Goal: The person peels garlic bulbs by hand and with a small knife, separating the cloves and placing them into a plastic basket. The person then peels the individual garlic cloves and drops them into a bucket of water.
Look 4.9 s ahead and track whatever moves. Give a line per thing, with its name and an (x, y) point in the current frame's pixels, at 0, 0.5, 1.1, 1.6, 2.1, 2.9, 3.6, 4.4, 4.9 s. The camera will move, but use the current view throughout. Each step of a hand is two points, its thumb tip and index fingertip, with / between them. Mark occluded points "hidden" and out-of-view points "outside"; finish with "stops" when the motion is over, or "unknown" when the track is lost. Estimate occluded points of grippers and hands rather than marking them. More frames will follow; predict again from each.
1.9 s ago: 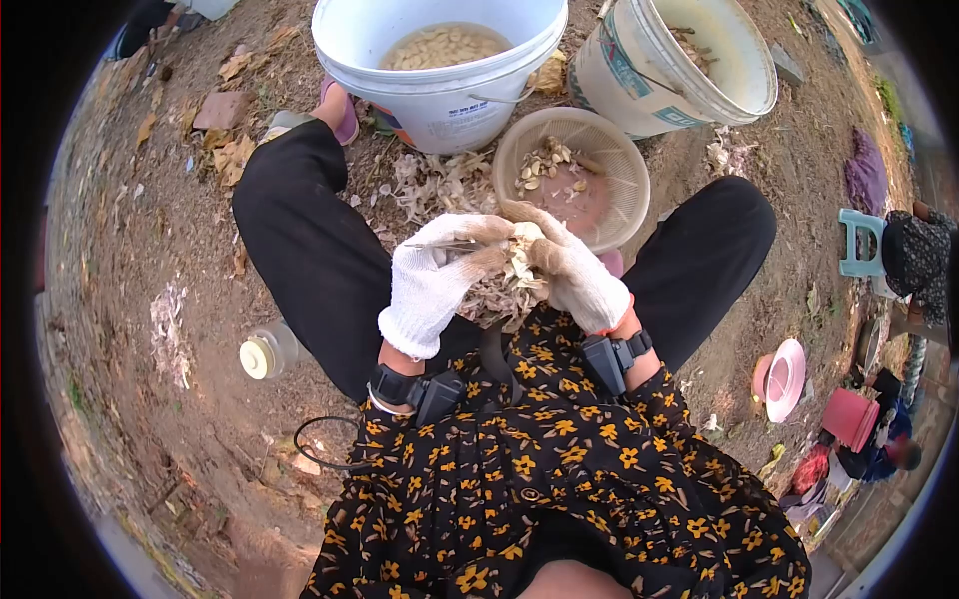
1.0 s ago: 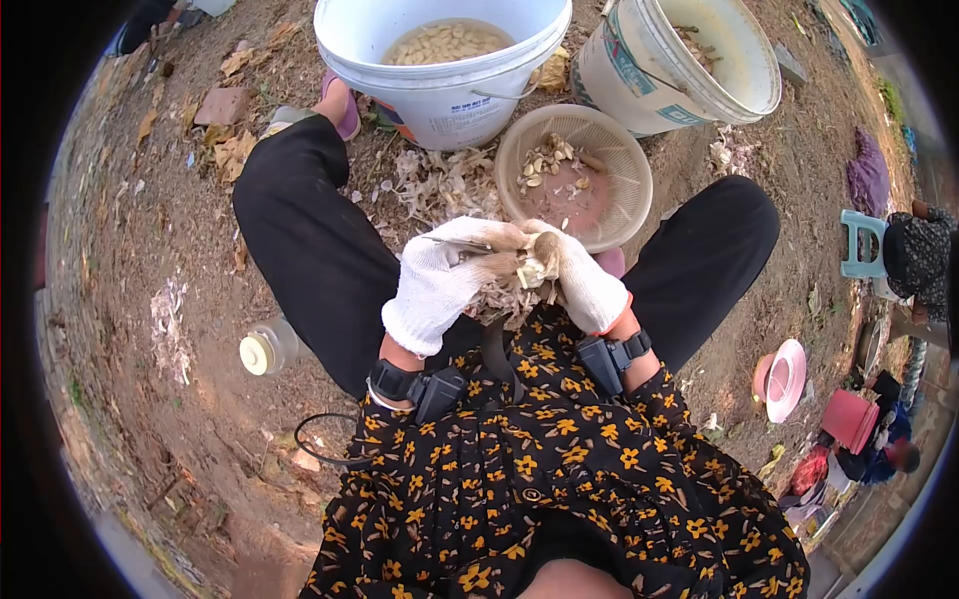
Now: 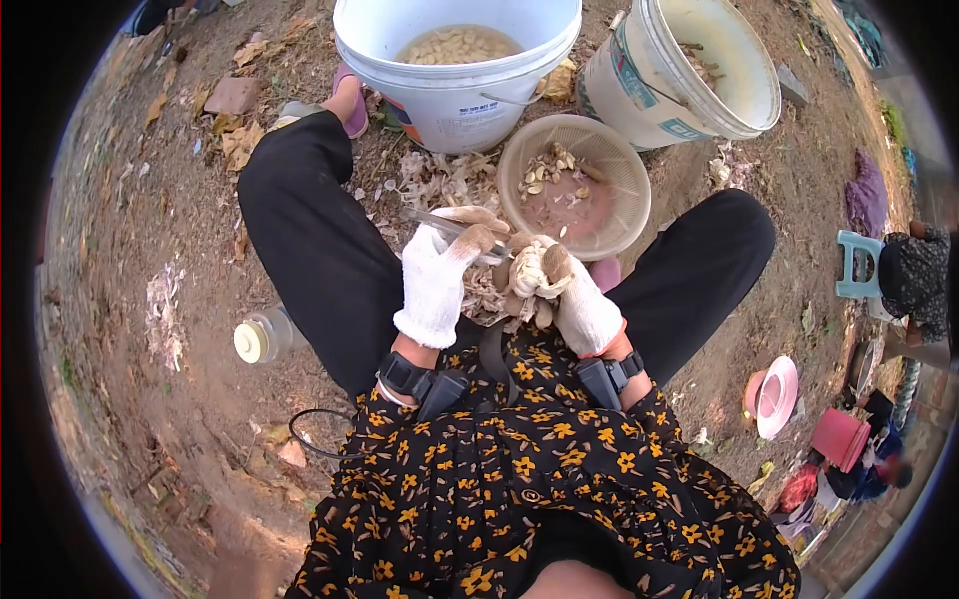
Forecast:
garlic bulb: (535, 270) (532, 285) (513, 259) (500, 269) (516, 258) (528, 250) (529, 259) (534, 265) (515, 279)
small metal knife: (458, 232) (489, 269) (449, 229) (461, 256) (429, 221) (471, 244) (447, 230) (489, 258) (439, 227)
left hand: (478, 232)/(481, 216) (516, 274)/(521, 256) (478, 231)/(475, 225) (450, 233)/(457, 226) (464, 214)/(456, 203) (499, 245)/(496, 232) (467, 228)/(468, 216) (512, 254)/(509, 237) (456, 231)/(455, 227)
right hand: (553, 242)/(514, 240) (537, 251)/(507, 247) (524, 243)/(502, 239) (514, 273)/(490, 251) (546, 237)/(507, 241) (523, 246)/(521, 225) (561, 235)/(517, 233) (548, 241)/(516, 252) (545, 253)/(499, 258)

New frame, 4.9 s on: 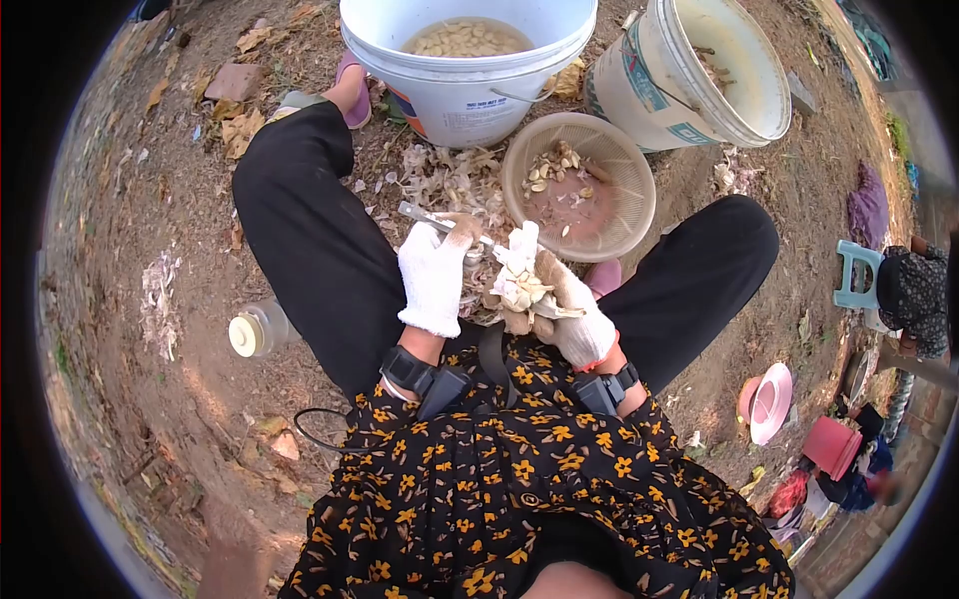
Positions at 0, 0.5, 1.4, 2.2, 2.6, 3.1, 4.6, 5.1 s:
garlic bulb: (518, 282) (533, 259) (529, 260) (532, 265) (534, 246) (534, 246) (531, 251) (520, 265)
small metal knife: (442, 225) (463, 237) (477, 253) (450, 226) (462, 236) (462, 236) (467, 245) (459, 232)
left hand: (460, 230)/(458, 225) (495, 247)/(491, 226) (510, 256)/(508, 234) (467, 223)/(471, 216) (500, 242)/(496, 227) (496, 245)/(491, 226) (501, 252)/(498, 233) (463, 229)/(475, 223)
right hand: (551, 257)/(503, 259) (554, 267)/(539, 227) (541, 262)/(536, 224) (566, 237)/(522, 238) (558, 244)/(545, 206) (541, 261)/(540, 214) (540, 262)/(532, 220) (538, 246)/(518, 231)

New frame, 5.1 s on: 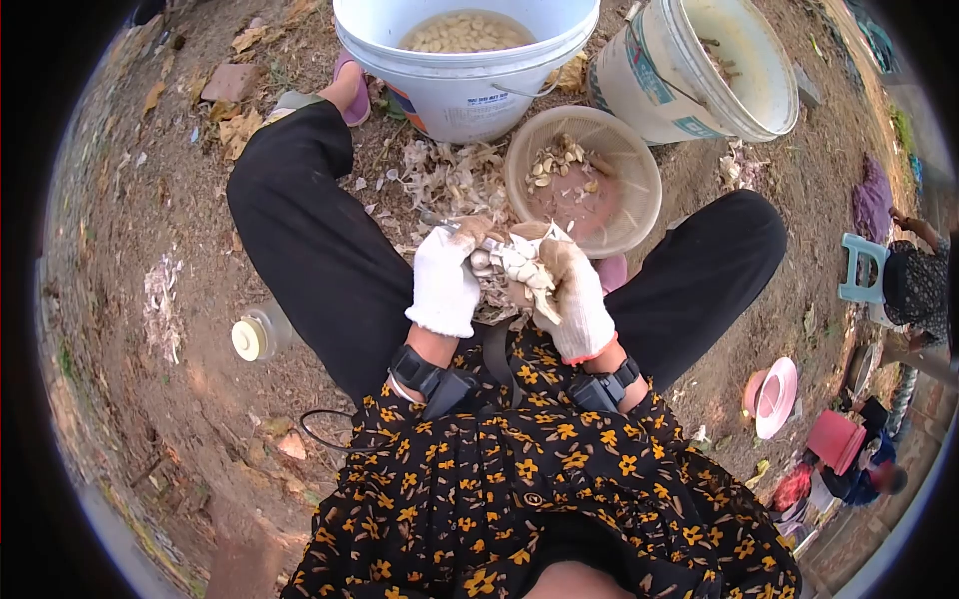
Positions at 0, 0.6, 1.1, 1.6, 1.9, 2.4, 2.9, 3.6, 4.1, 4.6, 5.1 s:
garlic bulb: (524, 267) (534, 247) (543, 240) (542, 240) (539, 247) (537, 249) (543, 247) (535, 251) (529, 261) (541, 251) (543, 247)
small metal knife: (462, 232) (442, 225) (465, 234) (465, 230) (459, 228) (465, 232) (479, 251) (471, 238) (429, 221) (462, 239) (467, 238)
left hand: (466, 230)/(478, 223) (468, 215)/(470, 208) (502, 239)/(499, 222) (490, 232)/(491, 219) (489, 230)/(497, 222) (486, 232)/(494, 222) (510, 258)/(510, 234) (506, 242)/(500, 230) (459, 224)/(457, 225) (494, 245)/(491, 225) (495, 242)/(497, 229)
right hand: (543, 247)/(523, 231) (555, 248)/(535, 212) (549, 269)/(552, 206) (545, 264)/(550, 208) (546, 264)/(540, 214) (527, 267)/(534, 221) (534, 266)/(538, 218) (530, 259)/(521, 225) (566, 252)/(521, 227) (557, 261)/(548, 211) (548, 263)/(549, 214)

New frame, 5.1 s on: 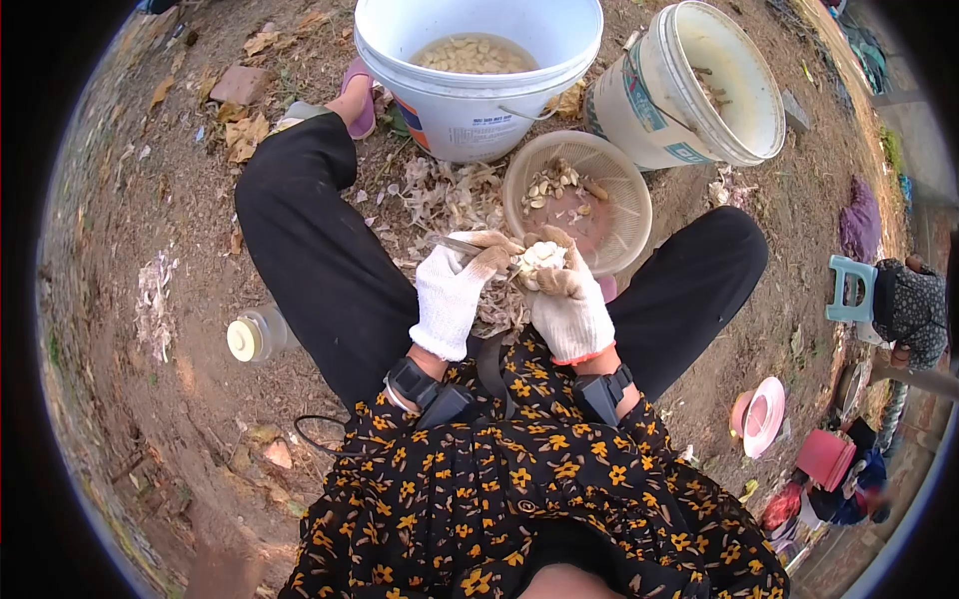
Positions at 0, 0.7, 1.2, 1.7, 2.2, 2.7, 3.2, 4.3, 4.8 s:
garlic bulb: (541, 261) (546, 270) (523, 280) (514, 275) (522, 265) (510, 276) (519, 263) (519, 274) (517, 272)
small metal knife: (470, 249) (453, 241) (466, 243) (454, 243) (478, 257) (466, 257) (453, 246) (451, 245) (476, 257)
left hand: (497, 254)/(499, 242) (474, 242)/(476, 241) (490, 247)/(490, 240) (475, 240)/(476, 226) (503, 269)/(501, 252) (470, 246)/(475, 245) (478, 246)/(476, 234) (475, 245)/(477, 231) (507, 261)/(507, 249)
right hand: (546, 275)/(547, 230) (577, 245)/(548, 240) (548, 258)/(513, 256) (537, 262)/(522, 252) (545, 258)/(536, 246) (535, 259)/(528, 251) (538, 259)/(531, 249) (544, 258)/(524, 246) (532, 264)/(524, 251)

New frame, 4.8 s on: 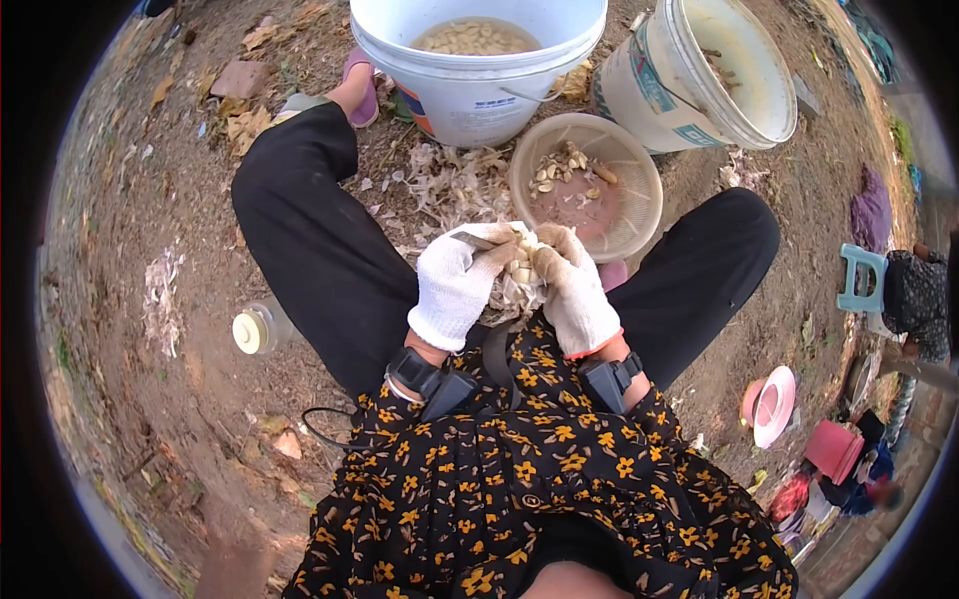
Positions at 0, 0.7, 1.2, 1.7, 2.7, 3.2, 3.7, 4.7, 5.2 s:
garlic bulb: (523, 258) (516, 280) (516, 254) (494, 244) (463, 275) (498, 282) (502, 273) (481, 274) (454, 268)
small metal knife: (479, 243) (450, 224) (445, 240) (478, 249) (403, 284) (460, 279) (455, 268) (442, 267) (431, 270)
left hand: (511, 246)/(512, 234) (472, 238)/(469, 237) (462, 234)/(451, 244) (521, 272)/(486, 232) (467, 301)/(443, 238) (524, 309)/(488, 234) (519, 308)/(497, 242) (501, 303)/(477, 247) (498, 284)/(453, 256)
right hand: (539, 249)/(530, 236) (540, 258)/(517, 243) (541, 242)/(519, 232) (516, 252)/(513, 232) (529, 251)/(519, 219) (507, 260)/(502, 247) (564, 253)/(567, 228) (512, 301)/(511, 259) (495, 292)/(506, 281)

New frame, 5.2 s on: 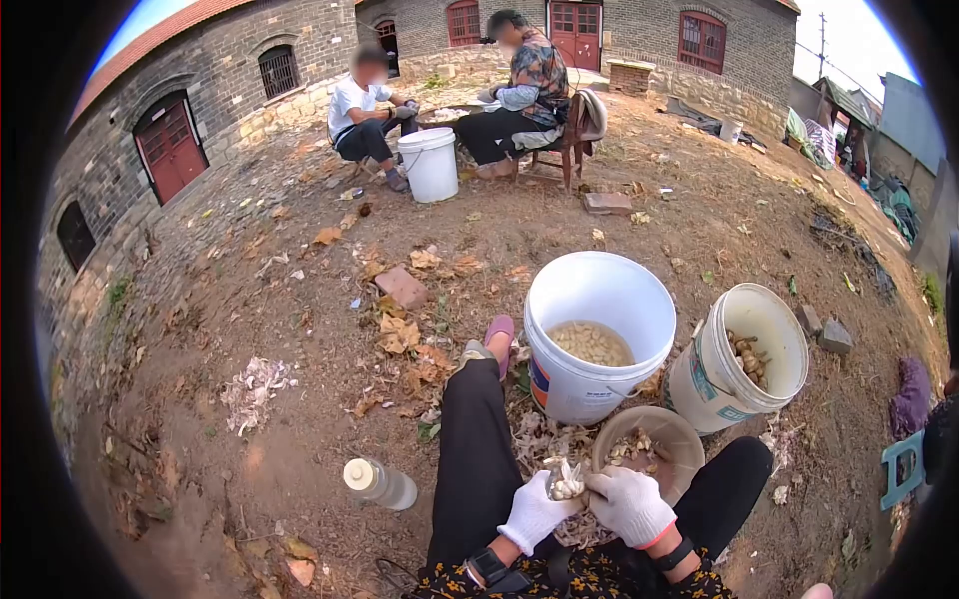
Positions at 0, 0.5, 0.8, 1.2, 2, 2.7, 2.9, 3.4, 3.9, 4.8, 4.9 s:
garlic bulb: (565, 482) (571, 479) (577, 475) (600, 479) (590, 487) (590, 485) (589, 487) (586, 490) (583, 502) stops
small metal knife: (549, 481) (543, 481) (550, 482) (520, 464) (554, 475) (553, 484) (539, 474) (545, 480) (548, 492) (558, 495) (558, 490)
left hand: (587, 497)/(561, 479) (575, 490)/(571, 474) (571, 483)/(568, 475) (537, 463)/(550, 464) (574, 482)/(577, 468) (572, 487)/(574, 476) (562, 477)/(563, 469) (569, 489)/(570, 478) (544, 474)/(552, 472) (574, 502)/(581, 489) (572, 497)/(578, 487)
right hand: (590, 495)/(596, 491) (599, 478)/(590, 472) (583, 488)/(579, 467) (608, 486)/(598, 467) (597, 490)/(589, 472) (598, 490)/(590, 479) (597, 492)/(588, 479) (594, 494)/(586, 486) (581, 522)/(583, 486) (598, 492)/(584, 484) (596, 492)/(584, 486)

